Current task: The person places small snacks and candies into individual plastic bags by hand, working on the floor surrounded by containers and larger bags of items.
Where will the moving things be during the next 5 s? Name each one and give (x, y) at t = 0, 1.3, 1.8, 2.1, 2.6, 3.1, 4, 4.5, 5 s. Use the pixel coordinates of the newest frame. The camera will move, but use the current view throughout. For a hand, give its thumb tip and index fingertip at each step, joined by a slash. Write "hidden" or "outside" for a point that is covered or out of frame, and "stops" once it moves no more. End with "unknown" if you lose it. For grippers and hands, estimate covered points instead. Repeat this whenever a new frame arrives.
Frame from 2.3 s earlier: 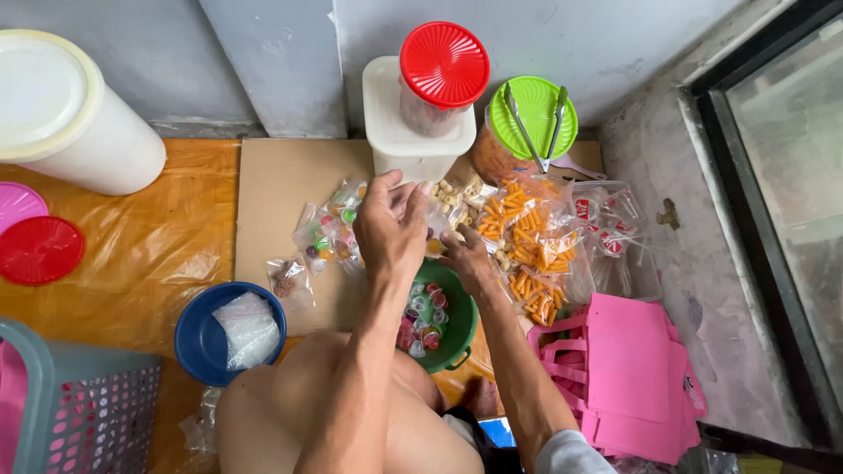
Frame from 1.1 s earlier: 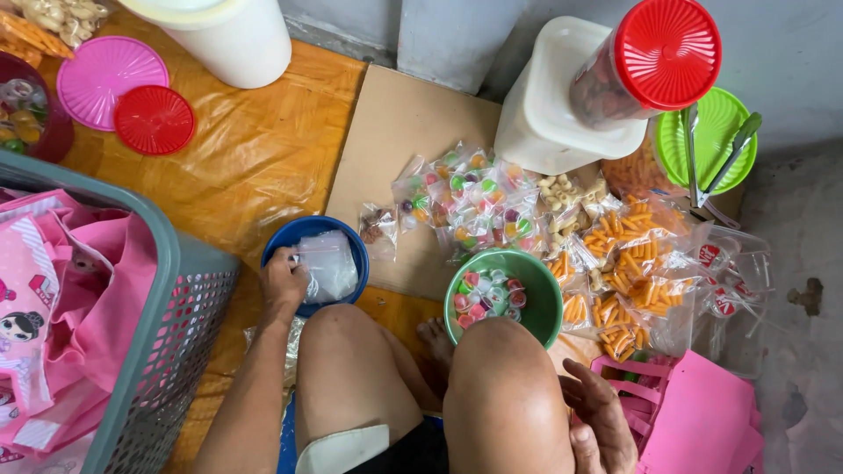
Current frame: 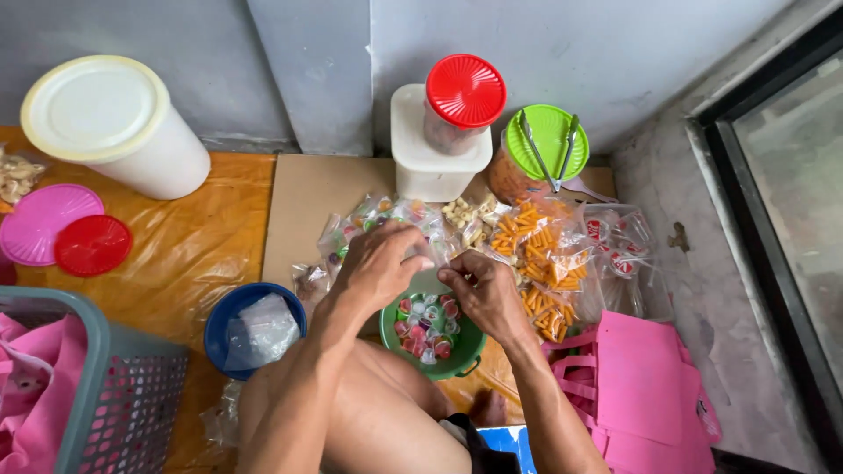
small clear zip bag: (428, 263) (426, 207) (408, 211) (405, 210) (402, 211) (407, 209) (402, 211) (405, 205) (417, 205)
red jelly cup: hidden hidden hidden (452, 272) (437, 240) (457, 236) (423, 209) (428, 208) (426, 202)
purple jelly cup: hidden hidden hidden hidden hidden hidden hidden (444, 278) (454, 226)
left hand: (424, 261)/(423, 252) (429, 201)/(439, 226) (423, 208)/(418, 206) (422, 208)/(410, 209) (404, 205)/(406, 212) (425, 206)/(420, 211) (443, 201)/(426, 203) (429, 191)/(419, 196) (452, 195)/(438, 201)
right hand: (440, 277)/(444, 279) (440, 257)/(446, 249) (420, 330)/(423, 321) (446, 278)/(448, 268) (433, 244)/(445, 231) (451, 241)/(465, 234) (435, 323)/(438, 321) (453, 273)/(450, 275) (472, 221)/(468, 226)

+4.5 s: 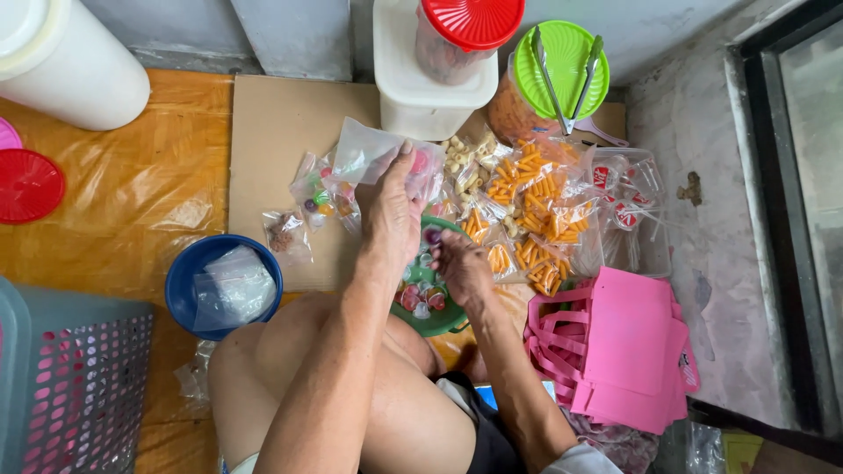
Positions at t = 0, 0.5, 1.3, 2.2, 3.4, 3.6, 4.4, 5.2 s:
small clear zip bag: (389, 158) (404, 157) (422, 152) (405, 165) (410, 160) (405, 165) (408, 158) (404, 157)
red jelly cup: (418, 162) (415, 155) (411, 142) (386, 148) (392, 148) (385, 150) (386, 144) (382, 144)
purple jelly cup: (433, 237) (448, 182) (414, 167) (390, 174) (394, 173) stops
purple jelly cup: hidden hidden hidden hidden hidden hidden (452, 214) (445, 180)
left hand: (419, 142)/(407, 145) (449, 147)/(430, 152) (398, 126)/(411, 124) (377, 132)/(386, 129) (453, 159)/(410, 154) (449, 157)/(406, 155) (437, 143)/(404, 146) (443, 142)/(402, 139)
right hand: (444, 232)/(441, 234) (471, 177)/(465, 183) (435, 186)/(436, 171) (381, 254)/(382, 249) (441, 178)/(441, 170) (459, 168)/(445, 175) (456, 217)/(459, 206) (455, 178)/(440, 182)

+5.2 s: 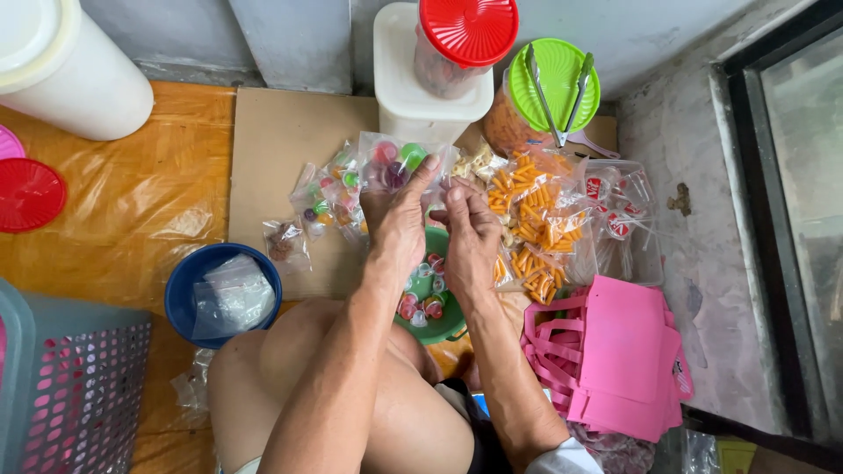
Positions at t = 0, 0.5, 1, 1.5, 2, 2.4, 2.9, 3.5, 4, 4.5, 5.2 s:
small clear zip bag: (406, 166) (430, 157) (441, 173) (481, 208) (479, 216) (481, 216) (478, 215) (479, 216) (472, 219) (474, 212) (391, 185)
red jelly cup: (385, 153) (398, 150) (409, 177) (461, 241) hidden hidden hidden hidden hidden (464, 240) hidden
green jelly cup: (412, 157) (424, 152) (435, 171) hidden hidden hidden hidden (479, 226) (466, 231) (470, 225) hidden
purple jelly cup: (445, 188) (441, 196) (436, 203) (485, 237) (491, 238) (492, 239) (497, 244) (497, 240) hidden hidden hidden
left hand: (444, 152)/(403, 149) (428, 148)/(411, 151) (452, 167)/(428, 168) (494, 196)/(492, 203) (505, 201)/(500, 214) (511, 207)/(506, 218) (508, 222)/(502, 189) (490, 195)/(476, 175) (484, 204)/(479, 189) (480, 187)/(473, 179) (295, 151)/(288, 137)
right hand: (455, 186)/(440, 190) (453, 180)/(452, 178) (481, 181)/(478, 190) (518, 208)/(534, 189) (534, 209)/(550, 206) (525, 210)/(545, 204) (520, 219)/(545, 217) (529, 219)/(554, 221) (511, 234)/(540, 220) (474, 251)/(481, 220) (432, 221)/(452, 209)

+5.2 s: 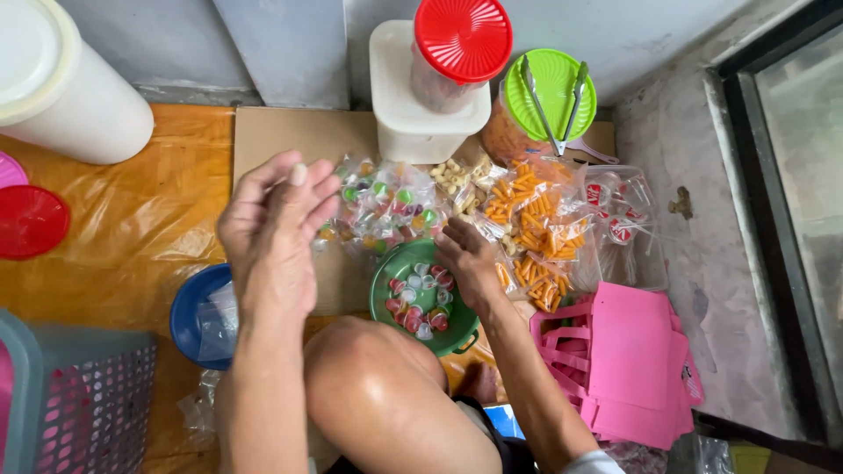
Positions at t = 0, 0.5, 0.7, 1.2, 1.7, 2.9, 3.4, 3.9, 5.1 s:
small clear zip bag: hidden hidden (237, 303) (231, 311) (254, 285) (400, 181) (386, 179) (408, 173) (417, 166)
red jelly cup: hidden hidden hidden hidden hidden hidden hidden (439, 206) (433, 170)
left hand: (299, 171)/(291, 157) (236, 303)/(197, 300) (222, 306)/(204, 301) (207, 310)/(196, 313) (280, 290)/(233, 281) (423, 171)/(417, 181) (407, 161)/(402, 170) (425, 164)/(430, 172) (455, 169)/(442, 171)
right hand: (433, 231)/(452, 218) (464, 356)/(461, 333) (428, 389)/(431, 340) (345, 439)/(387, 332) (352, 308)/(361, 290) (417, 261)/(418, 254) (392, 307)/(396, 289) (436, 216)/(449, 189) (466, 189)/(460, 181)

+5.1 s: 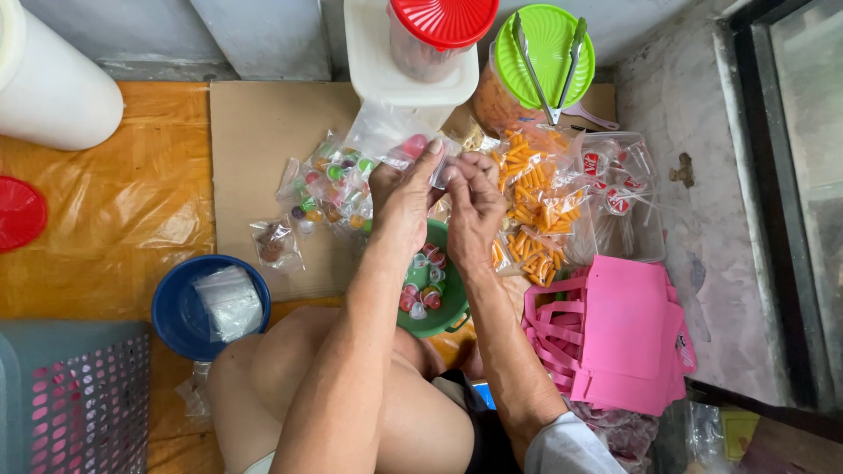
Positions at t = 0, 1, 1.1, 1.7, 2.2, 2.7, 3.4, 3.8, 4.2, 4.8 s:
small clear zip bag: (398, 142) (418, 148) (430, 152) (450, 160) (467, 162) (457, 165) (388, 162) (410, 153) (405, 155) (403, 164)
red jelly cup: (415, 146) (425, 153) (433, 158) (461, 163) (479, 165) (464, 157) (387, 149) (407, 143) (402, 145) (401, 155)
left hand: (438, 145)/(425, 146) (459, 154)/(449, 171) (472, 159)/(461, 166) (481, 170)/(476, 173) (472, 153)/(477, 155) (492, 166)/(465, 157) (441, 162)/(398, 144) (456, 166)/(417, 146) (449, 159)/(419, 151) (438, 164)/(417, 166)
right hand: (450, 166)/(445, 158) (487, 185)/(489, 157) (475, 193)/(472, 164) (488, 198)/(474, 196) (494, 209)/(497, 206) (471, 210)/(466, 222) (414, 287)/(420, 279) (424, 263)/(433, 248) (402, 270)/(410, 262) (456, 212)/(477, 192)

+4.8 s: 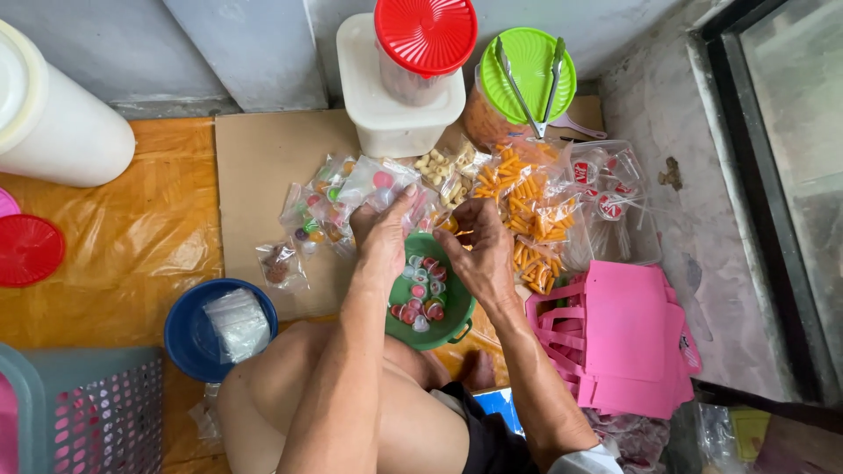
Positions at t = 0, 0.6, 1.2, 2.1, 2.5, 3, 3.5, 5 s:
orange jelly cup: (449, 226) (425, 210) (402, 193) (398, 189) (401, 182) (416, 188) (415, 184) (402, 183)
green jelly cup: hidden hidden hidden hidden (430, 285) (454, 206) (419, 209) hidden
left hand: (418, 187)/(399, 189) (426, 197)/(412, 197) (423, 189)/(399, 190) (419, 182)/(405, 186) (423, 186)/(402, 185) (404, 169)/(395, 174) (398, 177)/(400, 186) (427, 187)/(407, 185)
right hand: (438, 232)/(457, 211) (427, 214)/(436, 204) (435, 297)/(439, 292) (412, 325)/(412, 309) (437, 275)/(433, 276) (461, 209)/(470, 202) (430, 209)/(431, 195) (458, 276)/(451, 265)

